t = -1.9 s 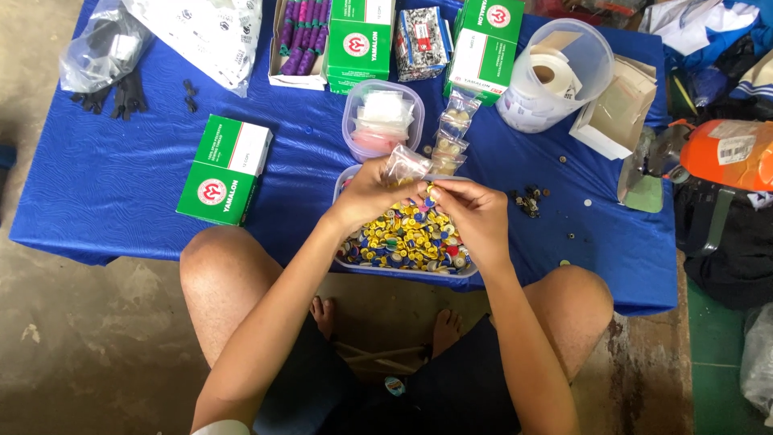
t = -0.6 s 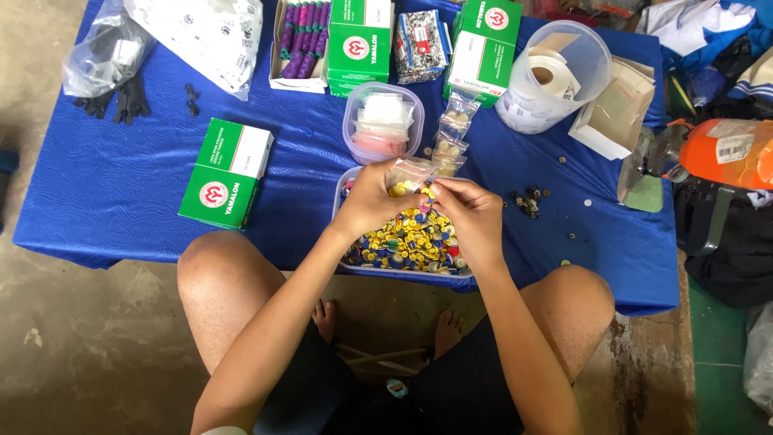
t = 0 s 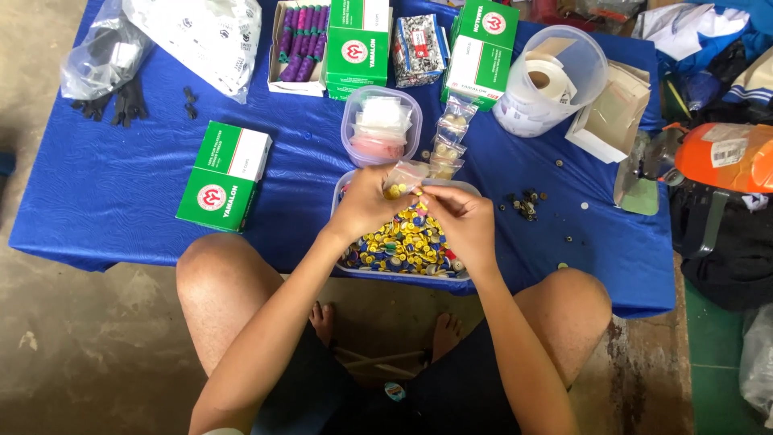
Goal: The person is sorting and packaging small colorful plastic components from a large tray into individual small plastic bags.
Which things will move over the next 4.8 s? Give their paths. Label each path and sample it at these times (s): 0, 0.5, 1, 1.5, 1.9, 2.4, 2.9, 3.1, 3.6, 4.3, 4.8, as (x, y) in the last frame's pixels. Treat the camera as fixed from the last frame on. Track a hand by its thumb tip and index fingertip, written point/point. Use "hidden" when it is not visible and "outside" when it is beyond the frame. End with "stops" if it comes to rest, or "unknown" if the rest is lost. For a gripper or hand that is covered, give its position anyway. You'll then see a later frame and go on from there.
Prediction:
small clear zip bag: (405, 179) (401, 188) (420, 206) (413, 209) (411, 209) (424, 207) (402, 184) (408, 183) (404, 193) stops
handful of yellow buttons: (422, 195) (424, 196) (449, 195) (446, 221) hidden hidden hidden hidden hidden hidden hidden
left hand: (422, 199)/(429, 180) (413, 203)/(421, 179) (434, 222)/(432, 212) (431, 211)/(433, 208) (427, 213)/(427, 213) (440, 213)/(437, 212) (415, 189)/(409, 193) (422, 177)/(412, 190) (415, 197)/(412, 195) (416, 203)/(424, 193) (417, 195)/(429, 185)
right hand: (418, 197)/(422, 185) (426, 202)/(422, 197) (452, 193)/(450, 187) (429, 206)/(419, 200) (434, 211)/(417, 207) (442, 202)/(444, 198) (409, 237)/(408, 218) (409, 235)/(413, 219) (407, 226)/(405, 217) (427, 203)/(426, 192) (427, 203)/(428, 193)

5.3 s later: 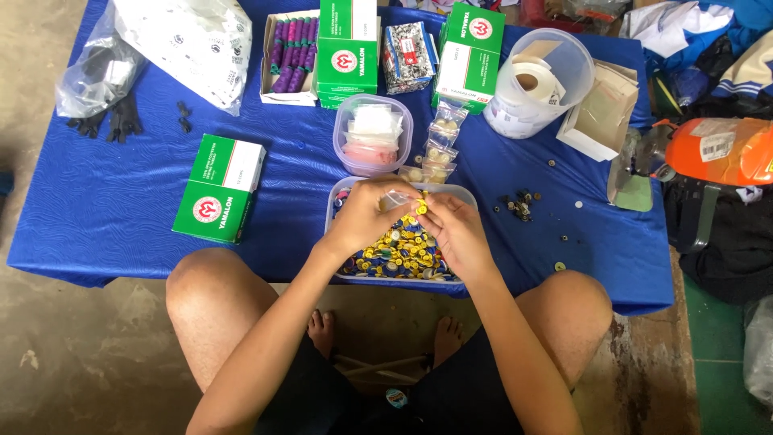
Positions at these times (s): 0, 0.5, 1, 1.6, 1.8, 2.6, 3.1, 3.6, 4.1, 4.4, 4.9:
small clear zip bag: (395, 201) (390, 183) (414, 214) (418, 212) (415, 211) (357, 162) (367, 171) (391, 200) (392, 203) (406, 222) (391, 213)
handful of yellow and blue buttons: hidden hidden hidden hidden hidden hidden (379, 245) (415, 219) (420, 225) (424, 222) (416, 224)
left hand: (413, 206)/(426, 199) (408, 189)/(407, 190) (426, 221)/(419, 213) (434, 218)/(419, 229) (438, 211)/(431, 221) (383, 155)/(380, 173) (389, 167)/(384, 184) (406, 221)/(397, 208) (393, 215)/(400, 190) (403, 241)/(406, 218) (387, 221)/(393, 208)
right hand: (425, 197)/(424, 201) (437, 210)/(420, 200) (439, 212)/(421, 190) (429, 205)/(419, 195) (428, 199)/(418, 198) (394, 225)/(394, 215) (377, 257)/(372, 236) (404, 227)/(409, 205) (418, 223)/(406, 211) (429, 223)/(417, 215) (420, 236)/(405, 229)

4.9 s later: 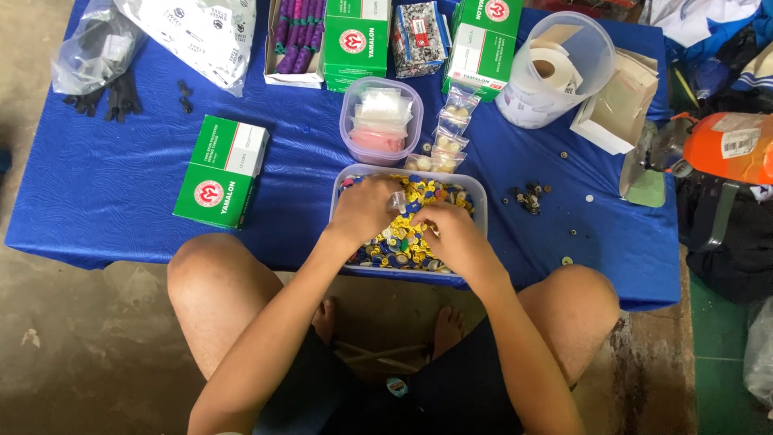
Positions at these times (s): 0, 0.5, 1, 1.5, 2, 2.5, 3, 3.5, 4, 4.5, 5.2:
small clear zip bag: (397, 202) (400, 207) (394, 197) (388, 186) (388, 178) (387, 176) (400, 191) (415, 199) (414, 204) (423, 203) (422, 206)
handful of yellow and blue buttons: (423, 214) (415, 216) (408, 218) (407, 206) (408, 200) (412, 200) (438, 189) (424, 197) (430, 202) (433, 197) (438, 190)
left hand: (393, 209)/(400, 196) (400, 222)/(393, 217) (399, 220)/(389, 210) (404, 203)/(402, 192) (408, 191)/(400, 186) (404, 191)/(398, 181) (417, 206)/(411, 192) (429, 209)/(412, 220) (426, 211)/(411, 224) (443, 206)/(430, 219) (444, 210)/(425, 220)
right hand: (427, 226)/(412, 219) (416, 227)/(405, 220) (408, 215)/(392, 204) (410, 206)/(400, 199) (406, 202)/(404, 190) (419, 196)/(411, 184) (442, 198)/(431, 172) (437, 205)/(413, 181) (428, 206)/(415, 187) (434, 190)/(437, 173) (441, 186)/(438, 174)

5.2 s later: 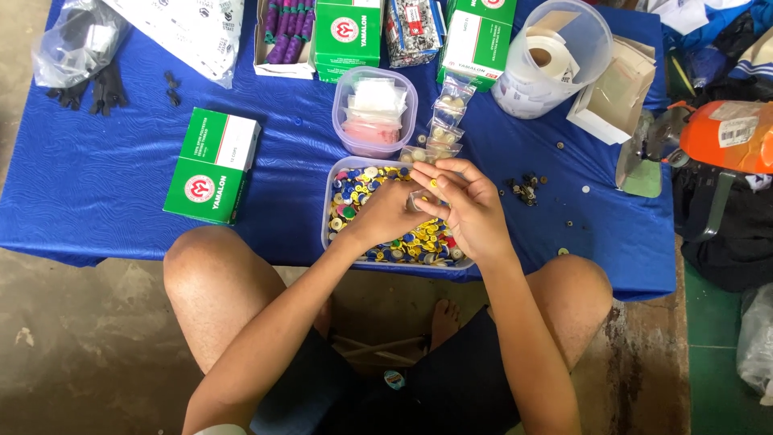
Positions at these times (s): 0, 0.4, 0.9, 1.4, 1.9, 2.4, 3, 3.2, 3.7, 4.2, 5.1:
small clear zip bag: (418, 201) (416, 197) (398, 174) (392, 173) (391, 178) (388, 174) (387, 174) (390, 176) (394, 180) (397, 180) (405, 183)
handful of yellow and blue buttons: hidden hidden hidden hidden (411, 206) (417, 190) (420, 186) (419, 186) (421, 189) (424, 188) (431, 179)
left hand: (440, 204)/(421, 214) (436, 189)/(426, 212) (420, 176)/(434, 153) (416, 167)/(431, 155) (411, 178)/(416, 178) (412, 185)/(419, 176) (405, 183)/(416, 171) (407, 185)/(420, 169) (418, 187)/(421, 173) (420, 182)/(424, 174) (434, 196)/(433, 176)
right hand: (437, 180)/(434, 168) (424, 193)/(411, 174) (427, 211)/(422, 212) (409, 226)/(414, 213) (409, 209)/(408, 197) (421, 196)/(417, 178) (420, 189)/(418, 175) (423, 187)/(421, 175) (422, 186)/(420, 174) (425, 185)/(423, 174) (437, 178)/(435, 168)

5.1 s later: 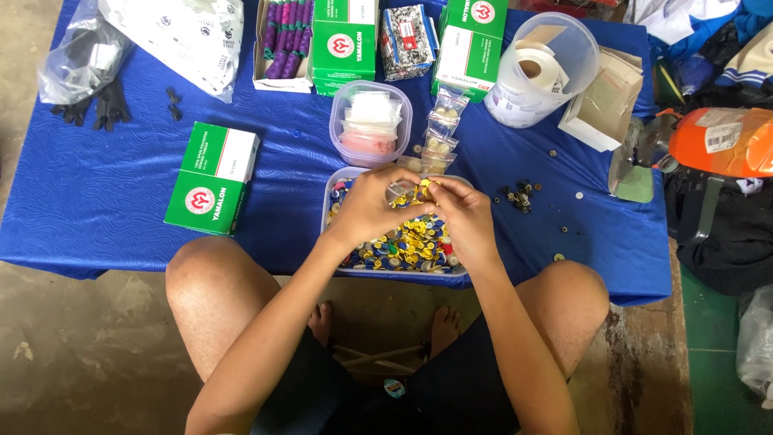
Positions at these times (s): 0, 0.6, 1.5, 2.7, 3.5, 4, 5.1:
small clear zip bag: (400, 191) (394, 189) (383, 185) hidden (410, 211) (411, 210) (371, 169)
handful of yellow and blue buttons: (425, 187) (422, 188) (434, 183) (423, 221) (437, 220) (443, 216) hidden
left hand: (428, 204)/(426, 184) (423, 198)/(419, 182) (400, 190)/(406, 188) (422, 229)/(415, 212) (423, 224)/(420, 203) (427, 216)/(422, 207) (389, 176)/(375, 150)
right hand: (431, 185)/(429, 176) (428, 184)/(427, 175) (439, 181)/(437, 171) (412, 212)/(398, 207) (423, 208)/(415, 195) (423, 206)/(422, 189) (412, 228)/(414, 218)

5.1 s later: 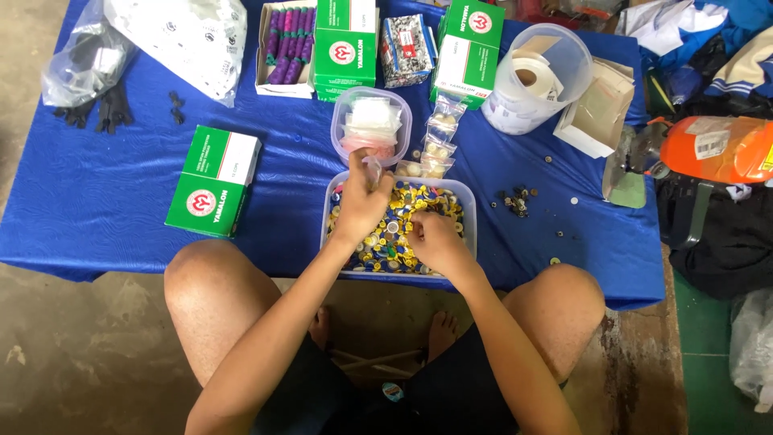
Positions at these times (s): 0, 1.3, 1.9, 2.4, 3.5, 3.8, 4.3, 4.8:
small clear zip bag: (372, 172) (386, 186) (390, 188) (388, 189) (393, 196) (394, 197) (379, 179) (392, 197)
left hand: (390, 178)/(377, 153) (407, 196)/(409, 182) (404, 200)/(410, 183) (403, 192)/(414, 181) (407, 202)/(414, 194) (414, 203)/(416, 195) (391, 182)/(404, 174) (406, 198)/(416, 193)
right hand: (411, 231)/(413, 220) (421, 213)/(410, 196) (415, 204)/(409, 190) (418, 200)/(411, 190) (416, 202)/(411, 190) (411, 202)/(411, 188) (421, 195)/(416, 182) (417, 202)/(412, 186)

